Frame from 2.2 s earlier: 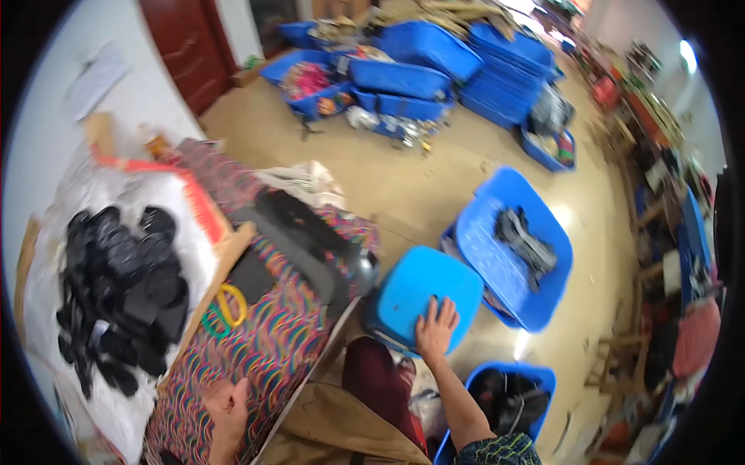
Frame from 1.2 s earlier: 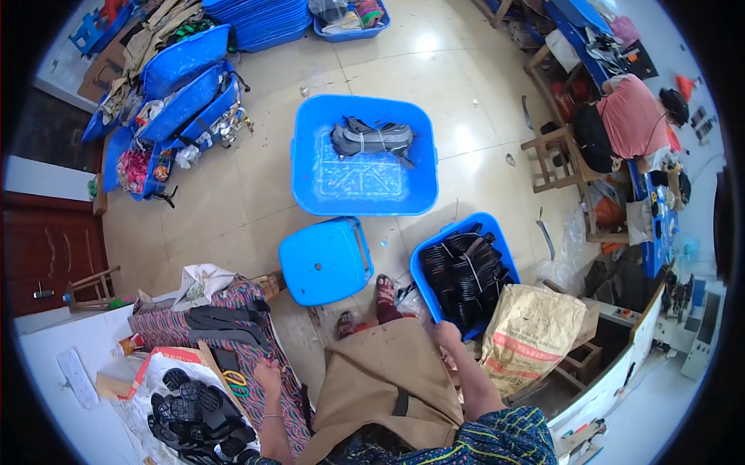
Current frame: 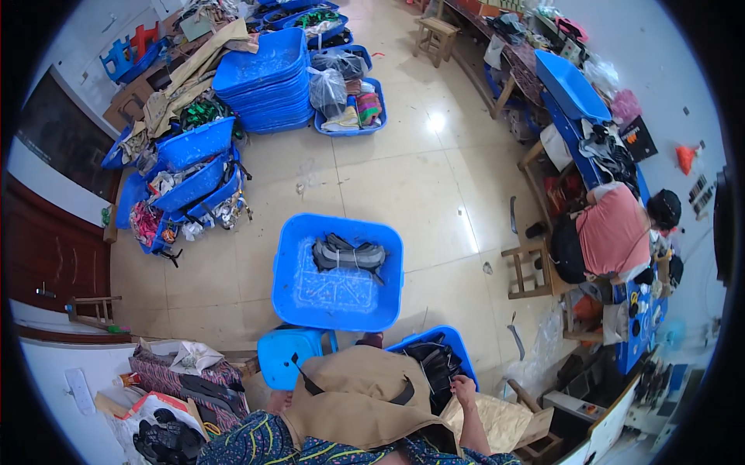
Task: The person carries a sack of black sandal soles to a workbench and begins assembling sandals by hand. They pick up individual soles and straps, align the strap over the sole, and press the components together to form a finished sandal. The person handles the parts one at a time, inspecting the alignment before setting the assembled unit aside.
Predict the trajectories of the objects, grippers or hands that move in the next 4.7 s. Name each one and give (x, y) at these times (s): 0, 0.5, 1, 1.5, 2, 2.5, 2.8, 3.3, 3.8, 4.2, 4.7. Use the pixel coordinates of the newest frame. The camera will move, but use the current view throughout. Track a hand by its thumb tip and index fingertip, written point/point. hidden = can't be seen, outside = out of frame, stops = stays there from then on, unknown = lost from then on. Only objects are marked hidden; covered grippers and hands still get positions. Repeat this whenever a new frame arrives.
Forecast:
empty blue plastic tub: (262, 60) (262, 60) (262, 60) (262, 60) (262, 60) (262, 60) (267, 63) (259, 67) (270, 60) (307, 134) (369, 230)
left hand: (286, 388)/(287, 390) (304, 340)/(304, 342) (355, 269)/(355, 271) (375, 328)/(380, 330) (379, 256)/(381, 257) (416, 247)/(420, 244) (454, 200)/(458, 199) (438, 162)/(438, 165) (446, 179)/(445, 180) (453, 225)/(452, 224) (476, 302)/(454, 283)
right hand: (454, 386)/(451, 382) (460, 374)/(460, 376) (493, 283)/(494, 287) (446, 183)/(449, 186) (359, 119)/(362, 120) (300, 85)/(297, 74) (302, 87)/(301, 85) (294, 61)/(291, 59) (291, 12)/(282, 15) (308, 28)/(297, 39) (363, 144)/(357, 150)

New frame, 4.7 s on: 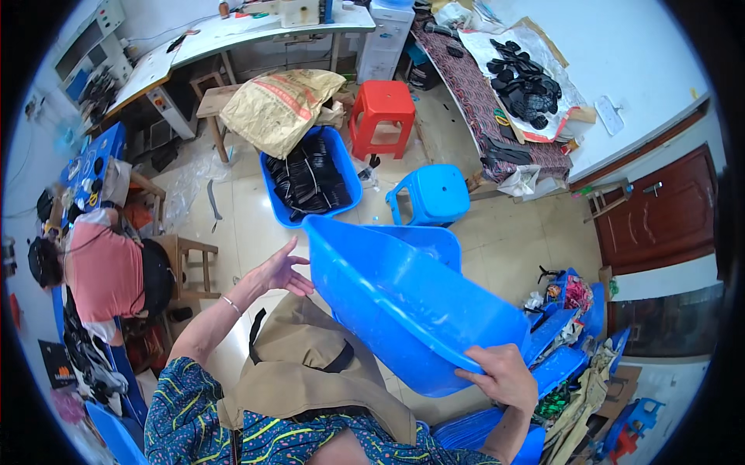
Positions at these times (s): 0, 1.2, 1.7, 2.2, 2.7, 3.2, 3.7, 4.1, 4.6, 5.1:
empty blue plastic tub: (413, 308) (440, 187) (435, 198) (437, 204) (449, 204) stops
left hand: (294, 235)/(308, 262) (393, 164)/(394, 163) (376, 190)/(372, 195) (350, 176)/(342, 173) (218, 196)/(222, 199) (207, 209)/(212, 212) (282, 101)/(281, 104) (371, 53)/(369, 54) (358, 59)/(353, 62) (381, 50)/(378, 54)
right hand: (464, 372)/(471, 363) (445, 286)/(445, 277) (414, 284)/(425, 279) (391, 270)/(398, 267) (394, 234)/(401, 231) (416, 179)/(417, 178) (469, 108)/(474, 105) (474, 101)/(480, 98) stops

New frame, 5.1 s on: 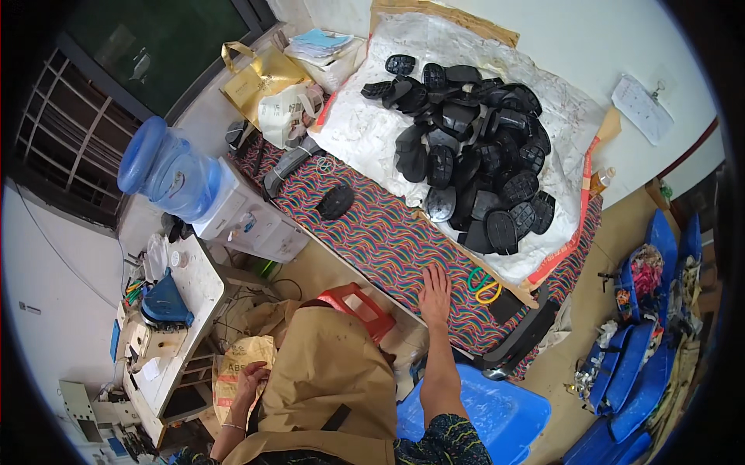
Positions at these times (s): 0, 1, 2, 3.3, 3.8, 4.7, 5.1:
black sandal sole: (335, 202) (335, 202) (332, 204) (358, 290) (354, 282) (331, 259) (345, 259)
left hand: (262, 370)/(265, 364) (313, 229)/(311, 222) (323, 206)/(323, 196) (359, 269)/(360, 272) (354, 262)/(354, 268) (321, 245)/(339, 242) (334, 245)/(349, 244)
right hand: (426, 289)/(427, 270) (428, 291)/(430, 270) (420, 295)/(430, 277) (383, 285)/(387, 274) (376, 270)/(379, 258) (356, 267)/(352, 263) (361, 271)/(362, 265)

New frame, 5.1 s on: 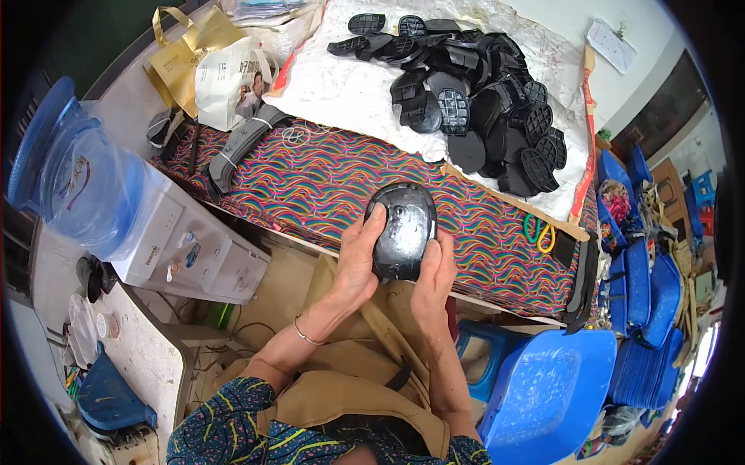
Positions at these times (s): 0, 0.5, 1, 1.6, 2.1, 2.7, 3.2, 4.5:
black sandal sole: (402, 230) (450, 242) (450, 250) (434, 244) (341, 163) (333, 181) stops
tied bundle of gray straps: (242, 143) (242, 143) (242, 143) (242, 143) (242, 143) (241, 144) (258, 146) (339, 147)
left hand: (379, 208)/(396, 206) (412, 233)/(433, 224) (417, 253)/(427, 245) (418, 248)/(424, 223) (362, 187)/(351, 163) (258, 152)/(239, 134) (254, 151)/(267, 156) (346, 194)/(359, 168)
right hand: (435, 240)/(425, 235) (493, 230)/(473, 228) (493, 243)/(472, 241) (473, 225)/(451, 228) (440, 219)/(441, 209) (444, 221)/(439, 217) (437, 223)/(433, 219) (358, 197)/(371, 176)

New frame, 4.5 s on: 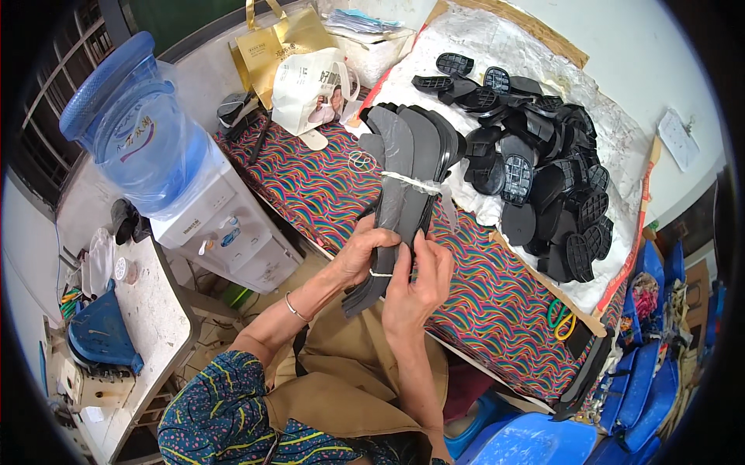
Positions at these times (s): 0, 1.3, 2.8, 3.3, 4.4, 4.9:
tied bundle of gray straps: (402, 198) (398, 221) (326, 167) stops
dark gray curved strap: hidden (505, 253) (555, 326) (548, 334) (545, 336) (583, 395)
dark gray curved strap: hidden (502, 257) (546, 330) (542, 340) (535, 338) (545, 337)
left hand: (396, 241)/(414, 219) (388, 252)/(395, 221) (520, 293)/(525, 300) (554, 323)/(563, 307) (545, 324)/(554, 308) (562, 310)/(572, 292)
right hand: (406, 248)/(423, 234) (500, 210)/(485, 219) (550, 345)/(549, 339) (547, 346)/(553, 345) (549, 334)/(547, 332) (594, 392)/(589, 392)

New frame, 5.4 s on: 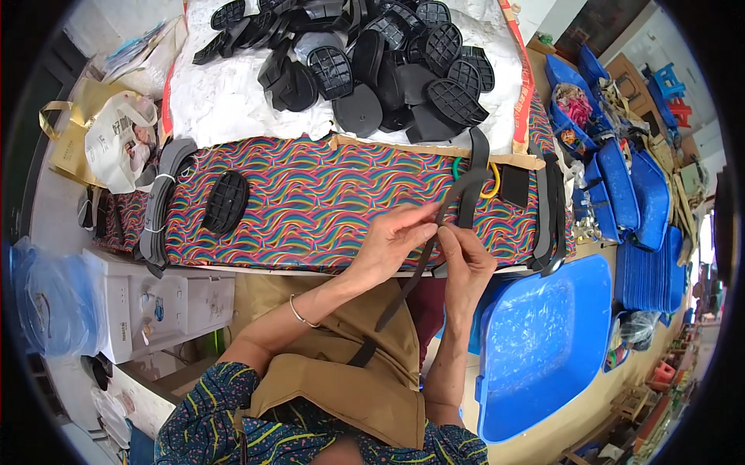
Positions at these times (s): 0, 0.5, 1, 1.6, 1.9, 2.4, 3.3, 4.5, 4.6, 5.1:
dark gray curved strap: (433, 232) (427, 234) (436, 227) (442, 227) (448, 230) (450, 231) (512, 260) (382, 275) (365, 262) (406, 212)
left hand: (434, 231)/(440, 204) (422, 243)/(431, 211) (428, 241)/(437, 213) (433, 243)/(439, 215) (440, 243)/(449, 214) (438, 250)/(447, 221) (474, 203)/(468, 205) (373, 210)/(379, 202) (343, 192)/(346, 182) (324, 236)/(322, 219)
right hand: (443, 235)/(444, 227) (438, 235)/(439, 228) (443, 232)/(443, 226) (448, 230)/(445, 229) (456, 233)/(453, 228) (453, 237)/(450, 237) (541, 302)/(540, 306) (393, 240)/(375, 229) (373, 246)/(354, 232) (464, 227)/(461, 214)

